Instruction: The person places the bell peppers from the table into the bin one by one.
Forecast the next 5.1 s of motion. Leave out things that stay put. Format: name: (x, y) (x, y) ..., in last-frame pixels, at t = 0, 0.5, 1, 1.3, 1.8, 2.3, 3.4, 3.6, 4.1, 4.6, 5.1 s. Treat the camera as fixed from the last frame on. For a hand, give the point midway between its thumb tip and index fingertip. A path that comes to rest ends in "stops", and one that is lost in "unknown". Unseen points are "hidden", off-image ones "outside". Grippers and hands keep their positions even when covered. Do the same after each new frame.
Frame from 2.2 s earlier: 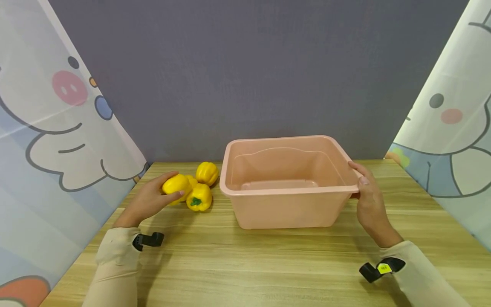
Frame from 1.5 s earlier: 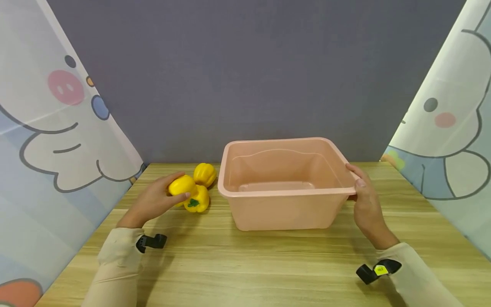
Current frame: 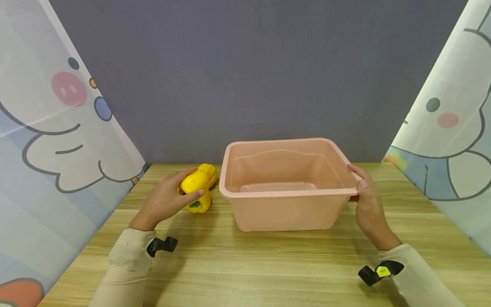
yellow bell pepper: (195, 182) (194, 180) (194, 177) (195, 175) (199, 173) (206, 172) (229, 167) (234, 165) (241, 162) (243, 158) (249, 157)
left hand: (197, 181) (197, 177) (195, 173) (196, 172) (201, 171) (208, 172) (233, 166) (240, 164) (248, 160) (250, 155) (259, 156)

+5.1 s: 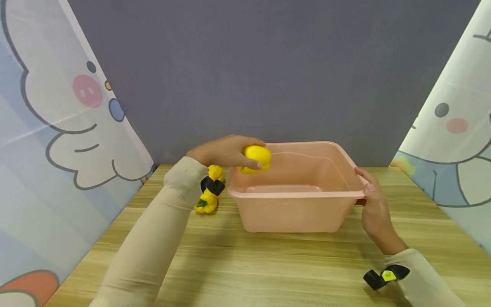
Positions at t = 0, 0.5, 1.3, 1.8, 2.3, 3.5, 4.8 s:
yellow bell pepper: (255, 159) (268, 155) (278, 157) (285, 158) (290, 159) (300, 162) (294, 183)
left hand: (265, 158) (277, 152) (287, 156) (295, 158) (300, 159) (311, 159) (290, 153)

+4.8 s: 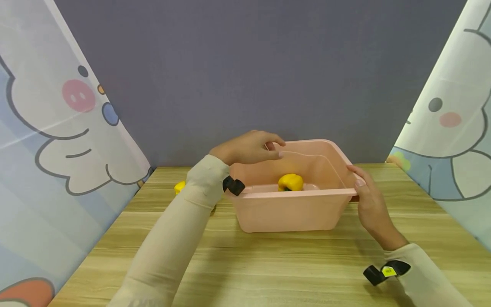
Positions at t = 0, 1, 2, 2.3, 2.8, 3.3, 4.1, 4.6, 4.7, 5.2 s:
left hand: (286, 152) (271, 156) (239, 167) (233, 170) (223, 169) (209, 174) (201, 189) (204, 190) stops

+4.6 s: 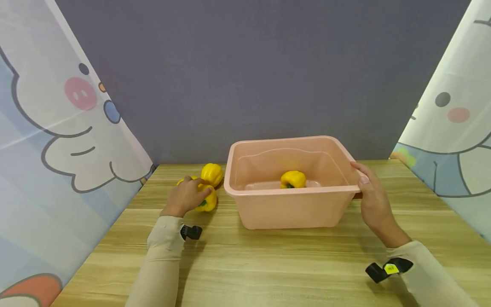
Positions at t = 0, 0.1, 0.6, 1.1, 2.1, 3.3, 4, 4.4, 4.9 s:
yellow bell pepper: (206, 200) (206, 200) (207, 200) (207, 200) (209, 199) (210, 198) (210, 196) (213, 193) (213, 185)
left hand: (206, 188) (206, 188) (207, 189) (211, 193) (211, 195) (212, 193) (213, 190) (216, 186) (216, 179)

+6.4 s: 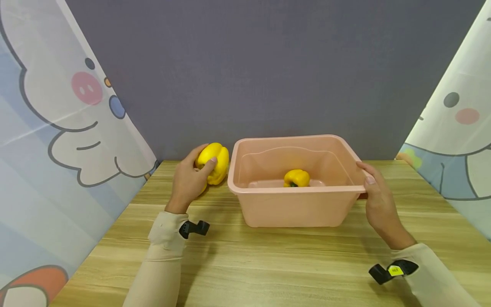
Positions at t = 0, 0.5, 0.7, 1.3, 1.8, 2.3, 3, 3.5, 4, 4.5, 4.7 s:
yellow bell pepper: (213, 159) (215, 156) (218, 155) (224, 155) (232, 158) (241, 159) (248, 157) (252, 147) (261, 144) (264, 140) (265, 141)
left hand: (209, 151) (210, 148) (212, 147) (219, 148) (229, 151) (241, 152) (249, 148) (256, 136) (266, 135) (269, 132) (271, 133)

